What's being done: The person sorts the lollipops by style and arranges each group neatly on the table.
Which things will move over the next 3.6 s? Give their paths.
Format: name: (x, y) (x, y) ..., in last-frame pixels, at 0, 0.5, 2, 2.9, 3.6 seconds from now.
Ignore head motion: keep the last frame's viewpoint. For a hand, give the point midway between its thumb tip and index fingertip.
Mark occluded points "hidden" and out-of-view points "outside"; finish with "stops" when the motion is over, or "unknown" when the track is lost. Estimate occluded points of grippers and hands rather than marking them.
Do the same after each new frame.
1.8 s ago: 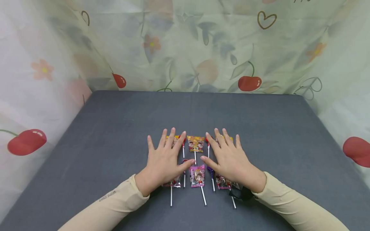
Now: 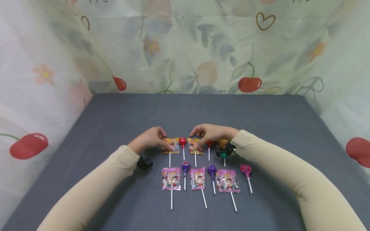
flat lollipop in orange wrapper: (171, 147) (170, 147) (174, 119) stops
left hand: (169, 141) (169, 143) (172, 115) (174, 119) (172, 121)

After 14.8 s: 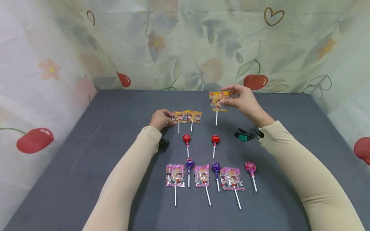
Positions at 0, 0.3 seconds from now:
flat lollipop in orange wrapper: (219, 102) (211, 106)
right hand: (219, 97) (212, 101)

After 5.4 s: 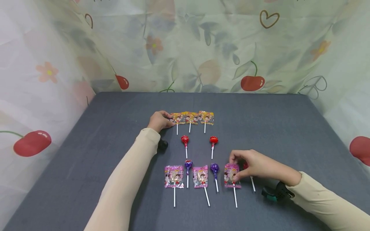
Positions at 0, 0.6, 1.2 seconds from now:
flat lollipop in pink wrapper: (232, 177) (232, 154) (226, 110)
right hand: (230, 171) (230, 149) (225, 104)

